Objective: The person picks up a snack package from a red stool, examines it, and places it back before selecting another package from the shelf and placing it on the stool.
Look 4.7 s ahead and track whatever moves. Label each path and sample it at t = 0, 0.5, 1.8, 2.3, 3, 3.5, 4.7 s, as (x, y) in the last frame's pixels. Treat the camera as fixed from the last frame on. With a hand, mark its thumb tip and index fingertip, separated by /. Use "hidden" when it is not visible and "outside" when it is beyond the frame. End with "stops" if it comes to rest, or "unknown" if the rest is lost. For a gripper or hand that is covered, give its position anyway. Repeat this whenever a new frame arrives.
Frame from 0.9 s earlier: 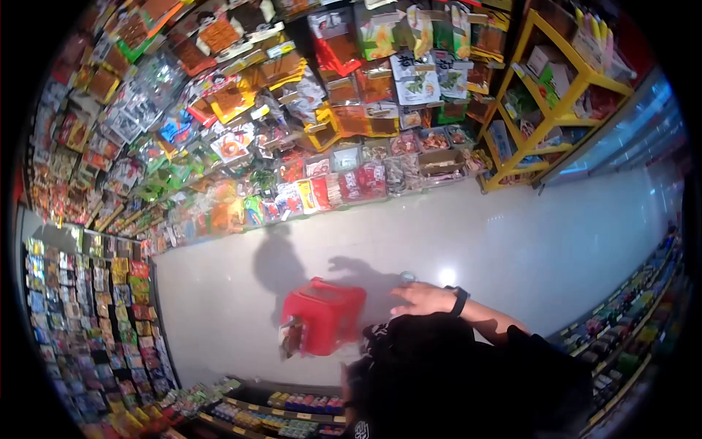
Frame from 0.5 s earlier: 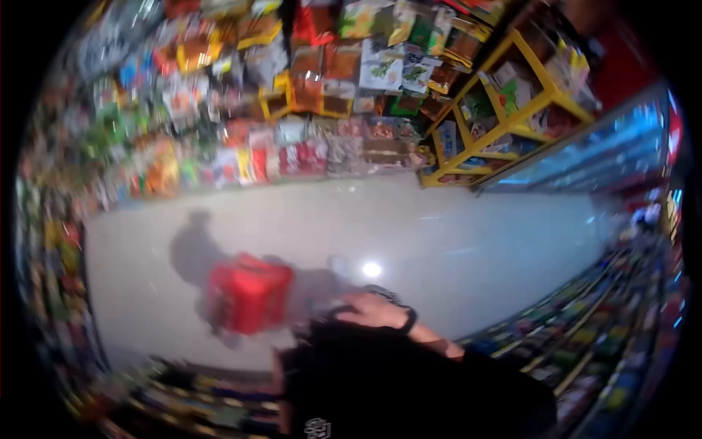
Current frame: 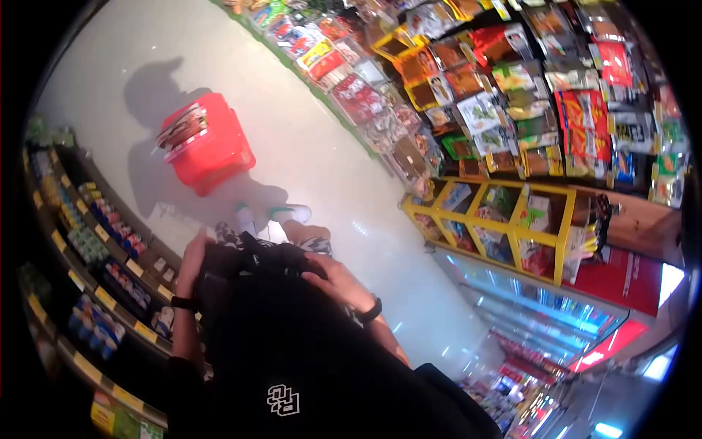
left hand: (200, 224)/(213, 242) (187, 232)/(199, 245) unknown
right hand: (308, 273)/(310, 253) (283, 268)/(285, 244) (283, 273)/(285, 249) (283, 272)/(286, 248) (279, 270)/(282, 249) (306, 278)/(304, 262) (304, 343)/(309, 314)

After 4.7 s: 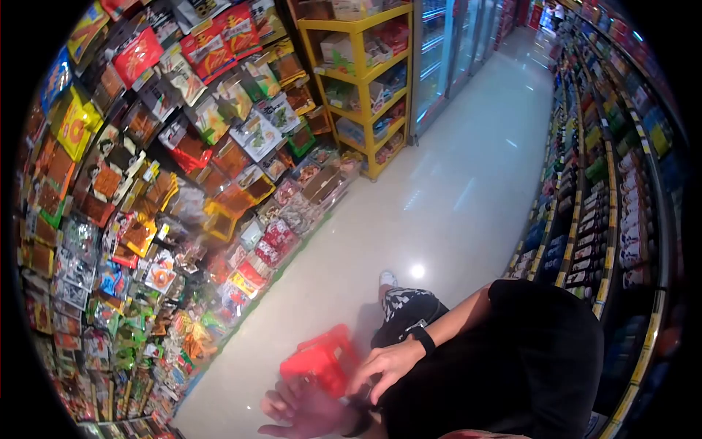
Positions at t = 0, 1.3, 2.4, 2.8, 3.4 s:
left hand: (261, 426)/(284, 415) (301, 405)/(315, 387) (411, 348)/(427, 336) (402, 341)/(412, 339) (411, 328)/(397, 308)
right hand: (376, 396)/(356, 389) (376, 387)/(369, 386) (335, 346)/(346, 352) (342, 356)/(343, 352) (338, 332)/(335, 330)

